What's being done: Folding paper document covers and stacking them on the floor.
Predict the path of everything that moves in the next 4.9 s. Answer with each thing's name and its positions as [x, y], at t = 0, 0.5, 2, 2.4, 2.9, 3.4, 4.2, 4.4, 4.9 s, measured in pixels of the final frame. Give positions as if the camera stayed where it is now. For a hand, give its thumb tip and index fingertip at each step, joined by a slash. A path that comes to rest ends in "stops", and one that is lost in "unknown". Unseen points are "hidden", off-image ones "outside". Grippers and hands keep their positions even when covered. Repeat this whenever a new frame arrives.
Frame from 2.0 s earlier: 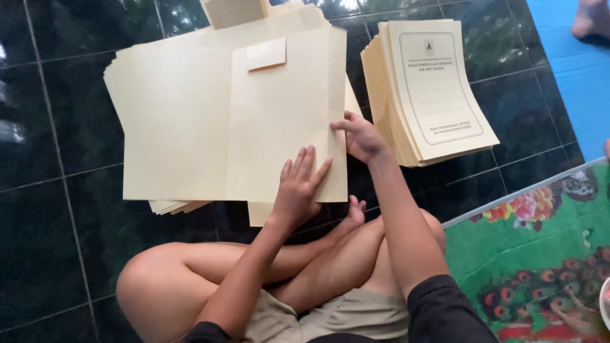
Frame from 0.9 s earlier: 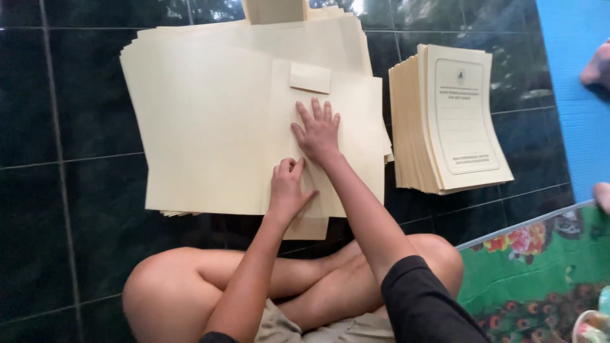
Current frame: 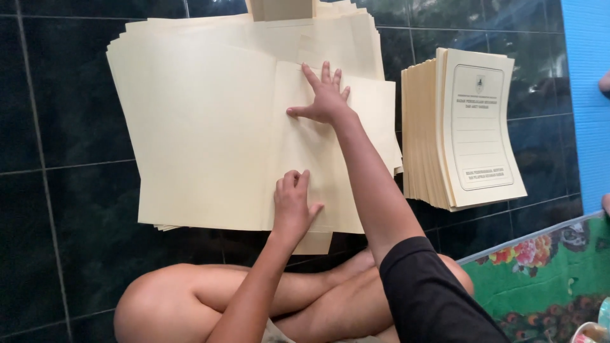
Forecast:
cream paper folder: [271, 145] [274, 146] [277, 154] [272, 156] [271, 131] [272, 127] [320, 136] stops
left hand: [318, 206]/[307, 173] [321, 208]/[308, 175] [271, 237]/[298, 199] [299, 225]/[301, 199] [292, 207]/[299, 188] [299, 205]/[303, 186] [472, 200]/[453, 194] [469, 192]/[445, 203] [444, 192]/[434, 191]
right hand: [291, 116]/[305, 66] [290, 116]/[304, 67] [340, 253]/[349, 183] [359, 206]/[360, 177] [371, 201]/[370, 165] [372, 185]/[371, 156] [529, 193]/[521, 185] [499, 185]/[495, 178] [487, 178]/[483, 174]

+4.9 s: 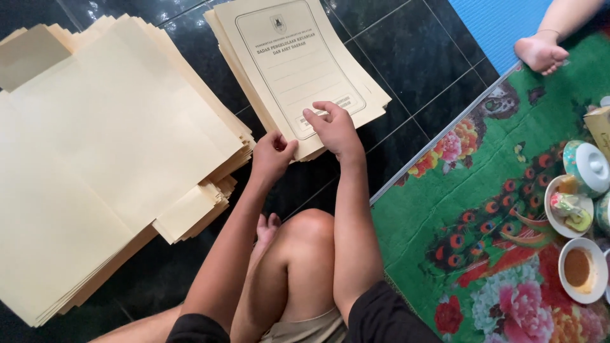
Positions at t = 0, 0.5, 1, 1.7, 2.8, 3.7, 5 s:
cream paper folder: [297, 74] [275, 101] [140, 178] [127, 176] [52, 200] [70, 208] [100, 196]
left hand: [295, 143]/[287, 147] [257, 181]/[241, 144] [157, 256]/[124, 228] [187, 263]/[104, 233] [122, 254]/[155, 250] [180, 255]/[155, 233] [157, 223]/[107, 191]
right hand: [304, 113]/[315, 107] [313, 109]/[346, 92] [192, 185]/[218, 151] [210, 175]/[209, 152] [128, 256]/[114, 230] [197, 244]/[203, 234] [138, 180]/[134, 155]

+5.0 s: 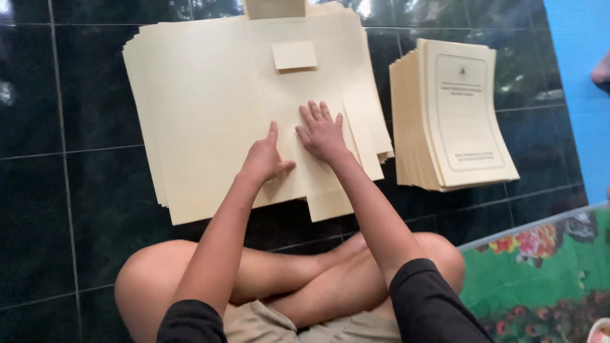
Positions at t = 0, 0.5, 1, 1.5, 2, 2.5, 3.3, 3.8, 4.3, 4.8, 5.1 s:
cream paper folder: [262, 126] [259, 119] [257, 118] [257, 133] [256, 138] [263, 134] [272, 137] [263, 146] [270, 146] [260, 144] [250, 144]
left hand: [294, 168]/[270, 125] [285, 150]/[272, 119] [284, 150]/[272, 117] [286, 151]/[270, 122] [308, 173]/[287, 139] [311, 185]/[294, 155] [340, 201]/[331, 168] [356, 200]/[348, 164] [354, 208]/[352, 171] [342, 206]/[347, 171] [340, 208]/[339, 174]
right hand: [299, 128]/[302, 109] [273, 94]/[283, 68] [262, 86]/[272, 59] [273, 101]/[305, 75] [304, 147]/[324, 128] [384, 165]/[383, 140] [362, 165]/[390, 141] [368, 171]/[363, 161] [373, 173]/[376, 145] [359, 156]/[356, 135] [348, 136]/[346, 116]

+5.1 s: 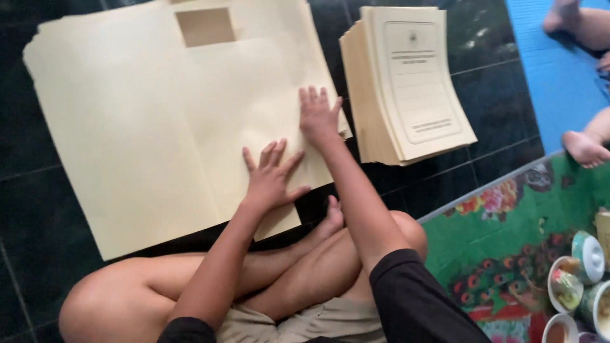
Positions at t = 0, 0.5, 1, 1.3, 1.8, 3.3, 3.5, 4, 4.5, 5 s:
cream paper folder: [195, 141] [200, 163] [195, 158] [189, 142] [190, 113] [181, 92] [166, 91] stops
left hand: [307, 190]/[301, 155] [294, 184]/[300, 158] [288, 182]/[296, 158] [300, 204]/[295, 157] [226, 215]/[246, 180] [247, 175]/[250, 160] [271, 175]/[272, 161] [401, 138]/[380, 140] [391, 138]/[379, 135] [401, 141]/[386, 136]
right hand: [308, 111]/[303, 90] [289, 84]/[282, 67] [287, 84]/[283, 64] [302, 115]/[293, 98] [306, 160]/[316, 133] [322, 131]/[328, 120] [346, 128]/[362, 108] [420, 125]/[421, 126] [415, 118]/[415, 119] [411, 124]/[414, 125]

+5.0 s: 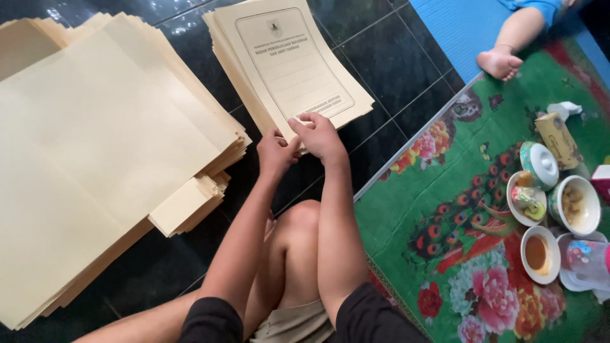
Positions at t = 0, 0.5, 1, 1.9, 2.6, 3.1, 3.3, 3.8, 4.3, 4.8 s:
cream paper folder: [291, 71] [264, 85] [123, 109] [132, 161] [130, 158] [79, 187] [73, 186] [58, 194] [56, 198] [48, 198]
left hand: [297, 138]/[285, 138] [255, 161]/[249, 152] [132, 243]/[121, 231] [158, 257]/[96, 244] [166, 257]/[104, 242] [115, 245]/[121, 245] [82, 256]/[160, 245] [133, 243]/[147, 247] [134, 250]/[135, 266] [122, 259]/[129, 255]
right hand: [287, 121]/[302, 119] [285, 118]/[302, 115] [190, 167]/[217, 124] [188, 185]/[203, 156] [183, 165]/[193, 148] [138, 244]/[143, 213] [184, 225]/[165, 195] [164, 247]/[157, 242] [166, 264]/[152, 264] [158, 259]/[144, 234]

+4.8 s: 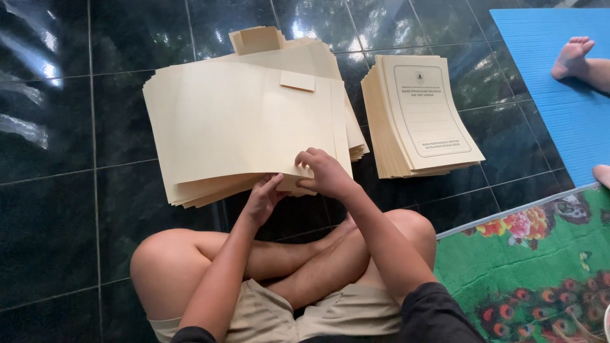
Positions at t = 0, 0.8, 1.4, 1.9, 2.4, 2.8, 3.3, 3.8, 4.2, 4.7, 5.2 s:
cream paper folder: [259, 122] [259, 131] [261, 133] [249, 135] [244, 135] [241, 134] [255, 142] [240, 139] [239, 143] [243, 146] [245, 150]
left hand: [281, 174]/[281, 177] [287, 190]/[274, 214] [303, 200]/[299, 181] [318, 208]/[304, 167] [298, 194]/[313, 177] [309, 185]/[325, 169] [325, 215]/[334, 206] [317, 198]/[330, 177] [305, 192]/[295, 168] [301, 189]/[289, 168] [291, 183]/[287, 171]
right hand: [299, 186]/[301, 165] [335, 167]/[350, 154] [341, 165]/[356, 153] [344, 160]/[339, 150] [336, 141]/[330, 137] [332, 135]/[327, 131] [347, 121]/[349, 111] [332, 130]/[339, 120] [322, 149]/[323, 135] [312, 135]/[322, 127] [303, 130]/[312, 119]

